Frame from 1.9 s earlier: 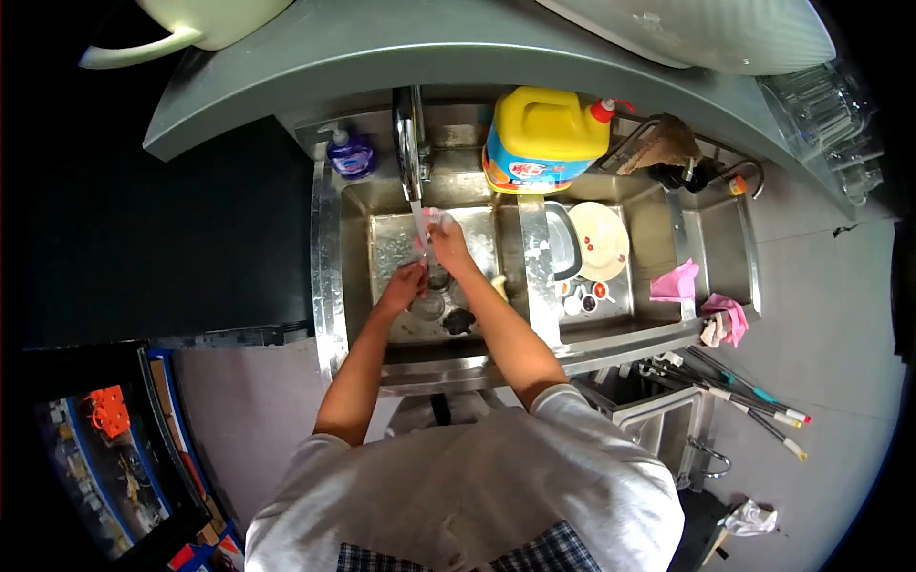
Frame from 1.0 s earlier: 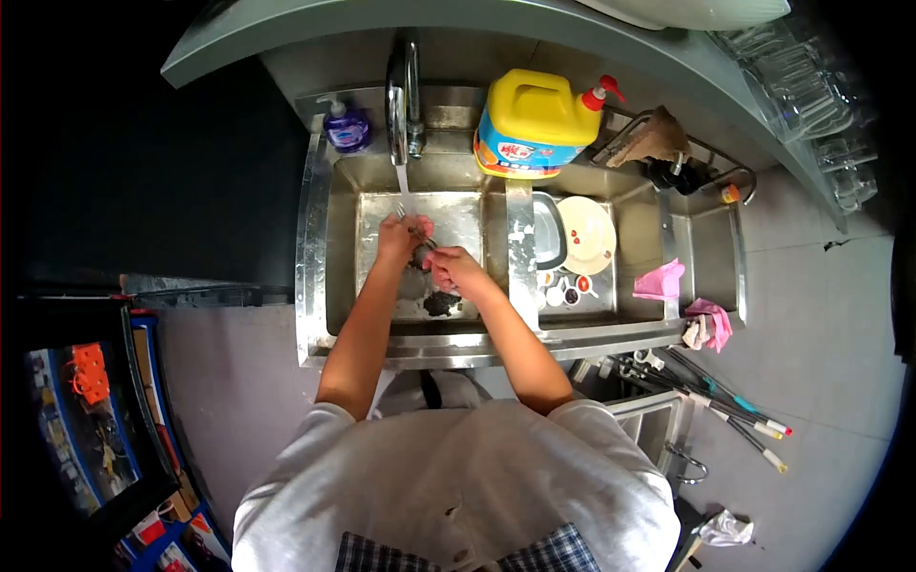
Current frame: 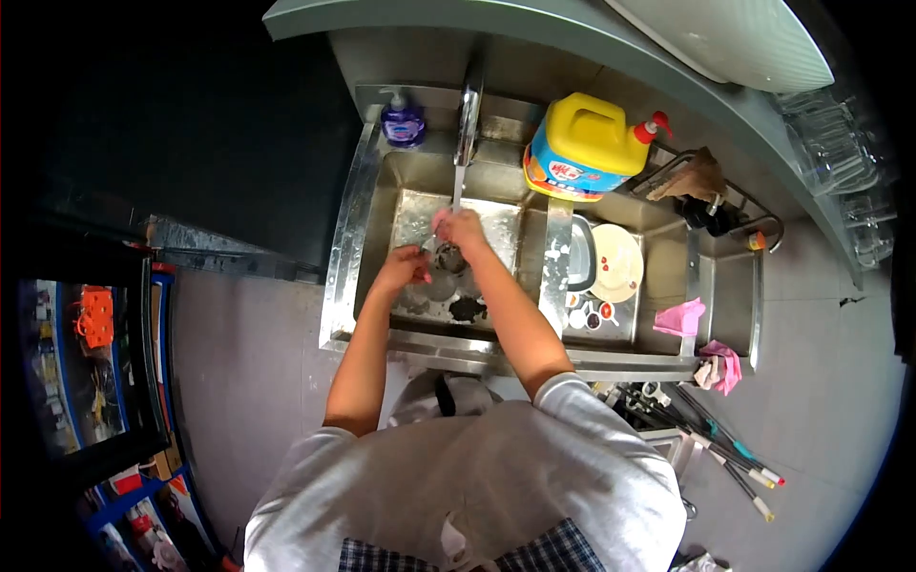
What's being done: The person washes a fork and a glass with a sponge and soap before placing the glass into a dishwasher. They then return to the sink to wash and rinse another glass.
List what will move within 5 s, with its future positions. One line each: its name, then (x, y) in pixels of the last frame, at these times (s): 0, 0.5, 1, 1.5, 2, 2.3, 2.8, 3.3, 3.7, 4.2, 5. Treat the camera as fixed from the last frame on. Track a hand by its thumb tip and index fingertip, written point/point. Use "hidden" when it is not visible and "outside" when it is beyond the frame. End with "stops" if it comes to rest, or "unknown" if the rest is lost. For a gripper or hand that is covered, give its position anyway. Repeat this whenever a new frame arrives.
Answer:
metal fork: (431, 242) (446, 236) (443, 242) (456, 230) (476, 218) (478, 210) (468, 208) (437, 224) (444, 214) (455, 227) (494, 247)
left hand: (426, 255)/(425, 260) (432, 268)/(429, 278) (426, 273)/(423, 286) (448, 235)/(453, 243) (456, 236)/(456, 245) (451, 222)/(450, 225) (459, 215)/(459, 219) (421, 239)/(425, 245) (415, 235)/(421, 243) (469, 219)/(463, 232) (384, 228)/(390, 237)
right hand: (443, 211)/(436, 218) (465, 194)/(454, 200) (456, 214)/(445, 210) (458, 203)/(455, 209) (486, 188)/(474, 202) (492, 195)/(480, 204) (490, 192)/(477, 197) (465, 200)/(464, 199) (479, 189)/(476, 191) (464, 162)/(475, 160) (495, 256)/(503, 261)

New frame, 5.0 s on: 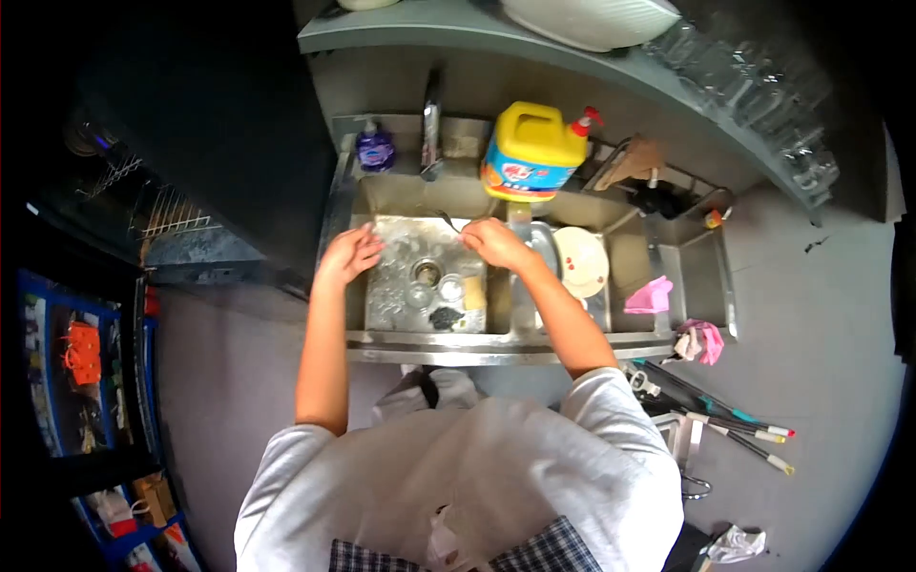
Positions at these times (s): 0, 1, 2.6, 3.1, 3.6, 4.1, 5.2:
metal fork: (461, 232) (617, 256) hidden hidden hidden hidden hidden
clear drinking glass: (418, 295) (418, 295) (418, 295) (425, 290) (410, 250) (414, 229) (423, 233)
left hand: (366, 225)/(372, 234) (392, 299)/(395, 301) unknown
right hand: (463, 238)/(470, 244) (615, 264)/(608, 277) unknown

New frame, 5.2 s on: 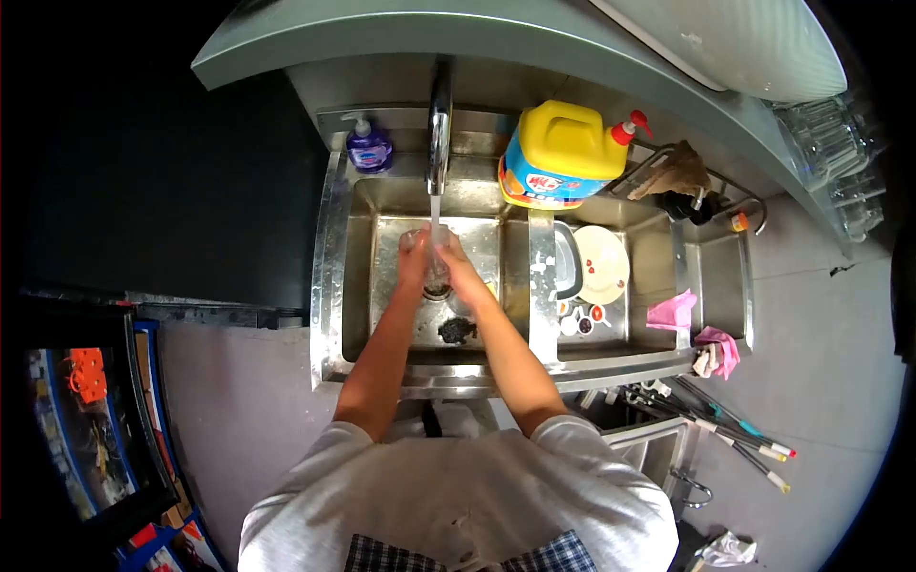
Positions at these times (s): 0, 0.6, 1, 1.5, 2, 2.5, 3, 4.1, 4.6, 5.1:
clear drinking glass: (431, 252) (433, 253) (441, 239) (433, 252) (424, 285) (454, 291) (482, 295) (495, 291) (511, 287) (505, 294)
yellow and green sponge: (491, 292) (491, 292) (491, 292) (484, 290) (504, 268) (459, 268) (486, 286) (489, 277) (485, 285) (485, 283)
left hand: (422, 235)/(423, 232) (431, 256)/(435, 244) (450, 266)/(435, 230) (444, 278)/(423, 245) (419, 265)/(430, 278) (451, 311)/(451, 275) (460, 292)/(467, 299) (471, 306)/(482, 262) (474, 304)/(484, 263) (481, 307)/(489, 256)
right hand: (442, 240)/(437, 233) (444, 258)/(434, 241) (474, 254)/(467, 256) (483, 297)/(489, 292) (504, 259)/(499, 259) (466, 276)/(470, 266) (496, 285)/(484, 275) (484, 284)/(472, 269) (494, 276)/(483, 263) (483, 252)/(475, 259)

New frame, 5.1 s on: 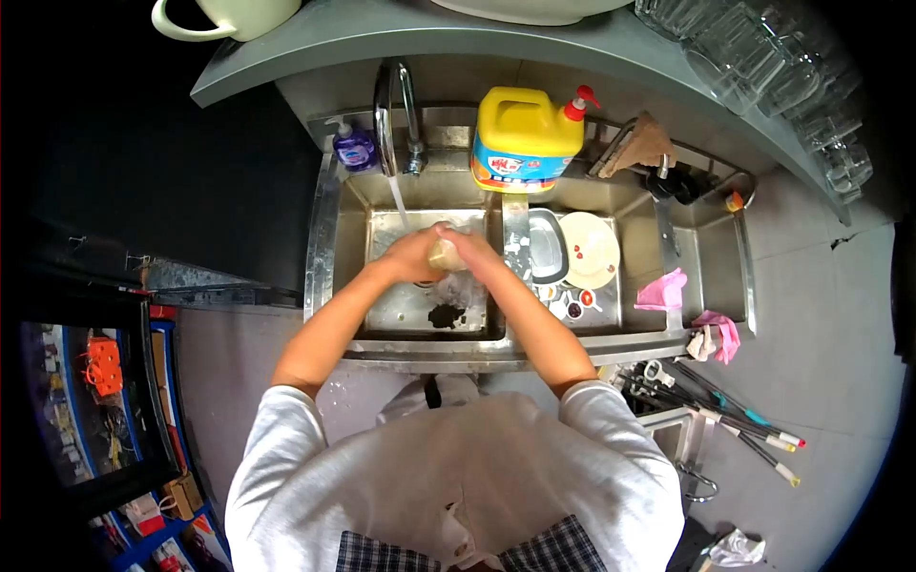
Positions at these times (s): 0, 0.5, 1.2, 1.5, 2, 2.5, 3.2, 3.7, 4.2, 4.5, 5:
clear drinking glass: (442, 253) (437, 247) (440, 250) (442, 251) (445, 250) (437, 222) (457, 237) (457, 230) (455, 236) (440, 233) (430, 200)
yellow and green sponge: (444, 255) (460, 241) (452, 250) (460, 246) (471, 217) (465, 237) (462, 225) (464, 237) (473, 228) (456, 232) (430, 231)
left hand: (442, 276)/(448, 231) (443, 274)/(435, 223) (454, 280)/(442, 242) (446, 273)/(446, 243) (451, 273)/(441, 225) (449, 216)/(437, 209) (442, 211)/(455, 213) (435, 200)/(455, 200) (437, 213)/(461, 211) (436, 211)/(450, 210) (408, 188)/(436, 193)
right hand: (443, 228)/(441, 236) (475, 231)/(460, 228) (447, 232)/(449, 238) (452, 223)/(448, 232) (473, 201)/(464, 209) (469, 223)/(468, 213) (476, 204)/(472, 194) (480, 214)/(482, 197) (487, 205)/(483, 191) (475, 207)/(473, 194) (446, 221)/(462, 207)

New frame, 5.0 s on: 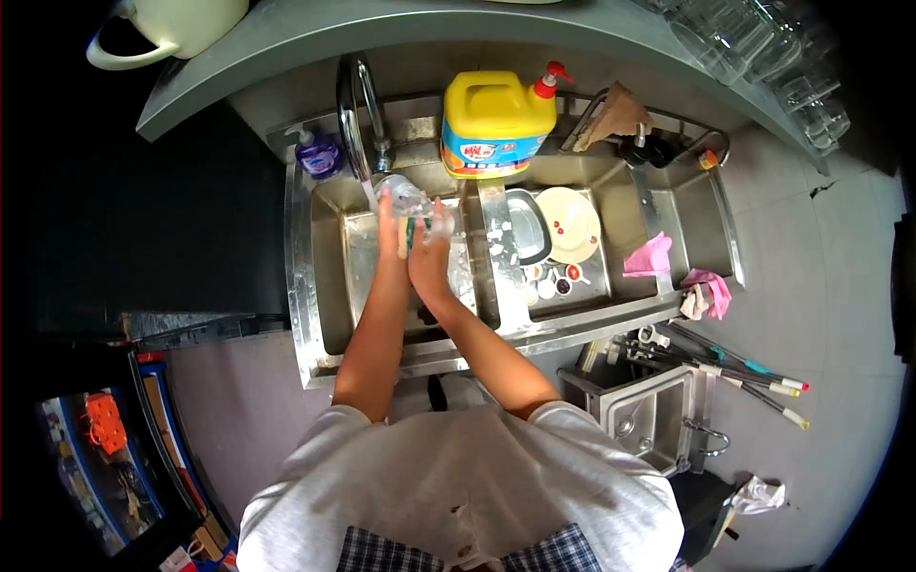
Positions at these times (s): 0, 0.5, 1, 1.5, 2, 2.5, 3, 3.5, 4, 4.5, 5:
clear drinking glass: (406, 199) (413, 196) (389, 221) (387, 223) (362, 221) (365, 225) (383, 226) (405, 248) (397, 261) (399, 240) (391, 223)
yellow and green sponge: (412, 232) (448, 206) (505, 242) (499, 236) (507, 254) stops
left hand: (382, 190)/(412, 191) (390, 185)/(417, 183) (361, 205)/(397, 201) (352, 206)/(398, 205) (372, 225)/(351, 208) (341, 215)/(350, 204) (360, 226)/(369, 218) (355, 283)/(357, 275) (368, 301)/(364, 294) (399, 249)/(406, 245) (368, 225)/(387, 224)
right hand: (428, 219)/(442, 202) (467, 191)/(457, 186) (502, 237)/(513, 229) (486, 234)/(497, 214) (377, 193)/(366, 202) (378, 195)/(353, 213) (395, 214)/(385, 202) (407, 233)/(397, 231) (395, 239)/(387, 238) (407, 251)/(409, 221) (386, 231)/(395, 207)

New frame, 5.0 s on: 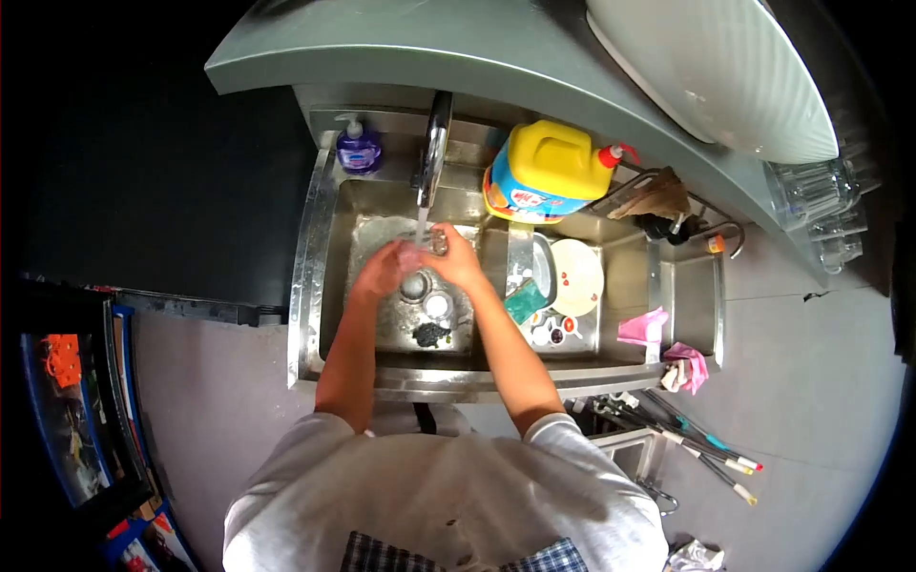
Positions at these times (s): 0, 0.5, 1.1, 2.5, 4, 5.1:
left hand: (400, 241)/(418, 245) (421, 276)/(422, 270) (428, 256)/(411, 217) (429, 278)/(413, 233) (414, 240)/(420, 238) (403, 254)/(420, 247)
right hand: (422, 256)/(435, 232) (443, 245)/(426, 248) (426, 246)/(412, 245) (433, 251)/(419, 248) (436, 264)/(424, 261) (400, 274)/(419, 235)

